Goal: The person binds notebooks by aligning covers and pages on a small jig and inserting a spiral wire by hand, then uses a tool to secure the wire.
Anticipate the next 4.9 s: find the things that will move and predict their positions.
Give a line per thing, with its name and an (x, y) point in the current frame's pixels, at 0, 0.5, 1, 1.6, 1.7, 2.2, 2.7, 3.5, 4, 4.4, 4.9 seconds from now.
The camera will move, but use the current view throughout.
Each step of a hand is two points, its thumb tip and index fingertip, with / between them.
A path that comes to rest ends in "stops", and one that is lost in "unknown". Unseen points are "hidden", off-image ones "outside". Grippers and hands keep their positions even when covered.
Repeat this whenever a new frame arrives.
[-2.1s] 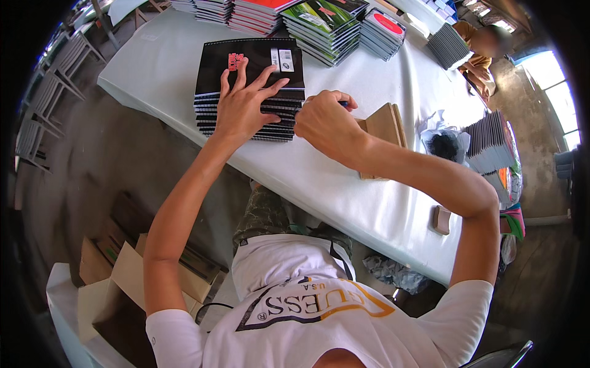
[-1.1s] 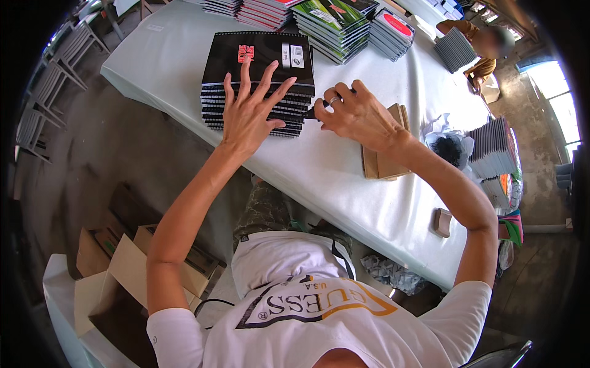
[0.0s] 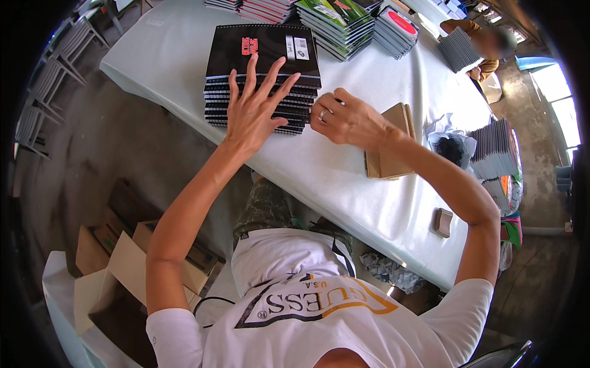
blue-handled pliers: (317, 109) (323, 102) (315, 101) (320, 103) (319, 101) (314, 101) (310, 127) (315, 115) (318, 106) (332, 119) (355, 160)
left hand: (281, 121)/(299, 75) (280, 128)/(298, 78) (280, 128)/(297, 78) (279, 132)/(297, 81) (279, 131)/(297, 80) (278, 130)/(297, 79) (280, 130)/(298, 79) (280, 131)/(298, 84) (278, 130)/(299, 84) (276, 128)/(296, 81) (270, 23)/(259, 46)
right hand: (331, 122)/(324, 116) (327, 120)/(319, 116) (324, 122)/(311, 118) (325, 124)/(318, 121) (324, 123)/(317, 121) (321, 124)/(311, 120) (328, 134)/(330, 132) (328, 129)/(324, 123) (323, 125)/(315, 122) (315, 139)/(316, 135) (347, 170)/(365, 160)

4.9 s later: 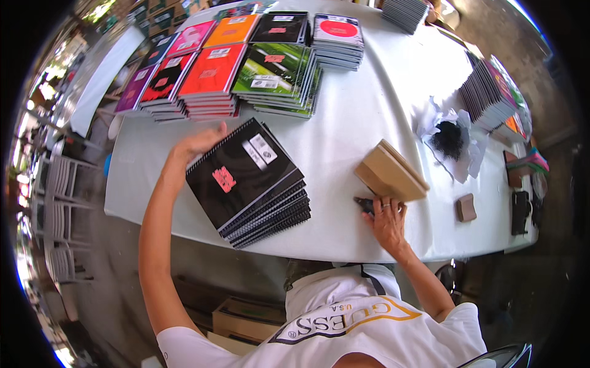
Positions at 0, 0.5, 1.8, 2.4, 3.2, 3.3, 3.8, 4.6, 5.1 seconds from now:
stack of black spiral notebooks: (247, 182) (258, 197) (348, 86) stops
blue-handled pliers: (368, 205) (398, 203) stops
white paper wrapper with black spiral coils: (449, 139) (449, 139) (449, 139) (449, 139) (438, 144) (434, 147) (450, 141) (503, 171) (500, 169)
left hand: (230, 127)/(235, 144) (235, 151)/(251, 178) (338, 93)/(326, 75) (418, 128)/(417, 107) (392, 131)/(403, 128) (399, 143)/(409, 131) (427, 158)/(439, 133) (494, 209)/(508, 192) (465, 189)/(470, 169)
right hand: (365, 216)/(377, 199) (286, 232)/(301, 217) (380, 151)/(389, 142) (446, 198)/(449, 187) (435, 176)/(436, 169) (452, 160)/(454, 153) (456, 143)/(462, 149) (503, 177)/(509, 170) (498, 241)/(506, 232)

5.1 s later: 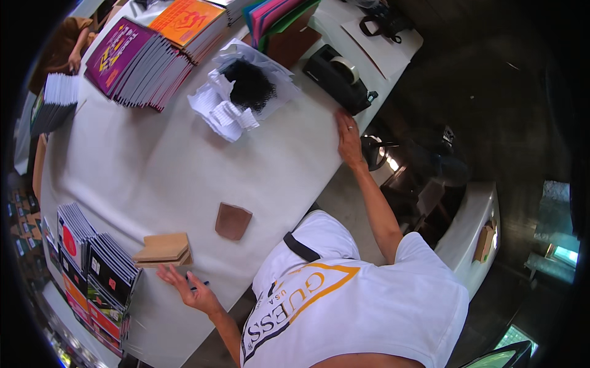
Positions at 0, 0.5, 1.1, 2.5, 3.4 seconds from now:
wooden binding jig: (164, 250) (164, 250) (179, 193) (197, 177) (197, 177)
small brown pad: (233, 222) (233, 222) (295, 135) (298, 115) (298, 115)
black tape dispenser: (338, 79) (338, 79) (338, 79) (369, 68) (159, 188)
left hand: (187, 273)/(169, 263) (146, 297)/(134, 303) (215, 215)/(202, 204) (212, 196)/(190, 199) (209, 359)/(207, 366)
right hand: (337, 131)/(337, 114) (241, 190)/(229, 173) (305, 141)/(294, 133) (405, 97)/(394, 90) (166, 208)/(171, 187)

